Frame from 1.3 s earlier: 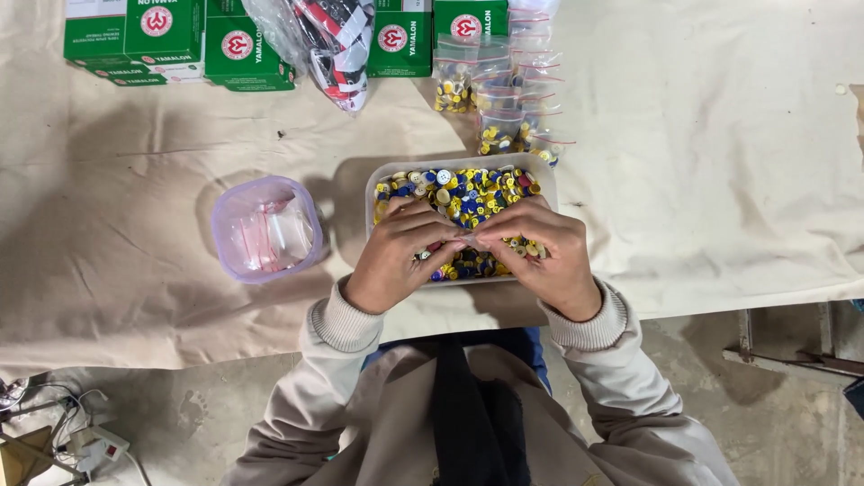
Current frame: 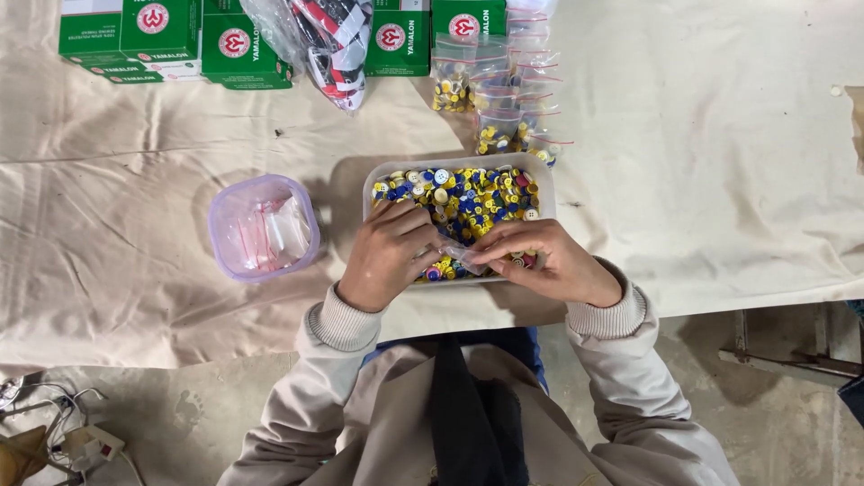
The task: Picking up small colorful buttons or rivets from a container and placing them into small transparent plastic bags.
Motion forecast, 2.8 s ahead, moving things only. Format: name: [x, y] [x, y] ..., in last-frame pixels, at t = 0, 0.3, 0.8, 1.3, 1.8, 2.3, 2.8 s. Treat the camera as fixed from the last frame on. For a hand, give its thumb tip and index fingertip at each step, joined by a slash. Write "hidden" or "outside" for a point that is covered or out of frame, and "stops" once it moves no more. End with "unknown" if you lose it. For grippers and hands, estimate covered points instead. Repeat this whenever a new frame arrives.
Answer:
small transparent plastic zip bag: [460, 254] [459, 245] [468, 235] [465, 231] [409, 218] [426, 224] [451, 233]
left hand: [441, 239]/[436, 247] [446, 232]/[437, 245] [482, 245]/[474, 213] [474, 237]/[469, 214] [437, 227]/[400, 183] [449, 235]/[417, 196] [475, 247]/[449, 212]
right hand: [487, 267]/[467, 265] [471, 253]/[466, 249] [469, 246]/[478, 227] [461, 236]/[474, 224] [466, 252]/[472, 249] [477, 228]/[476, 226] [473, 242]/[468, 225]

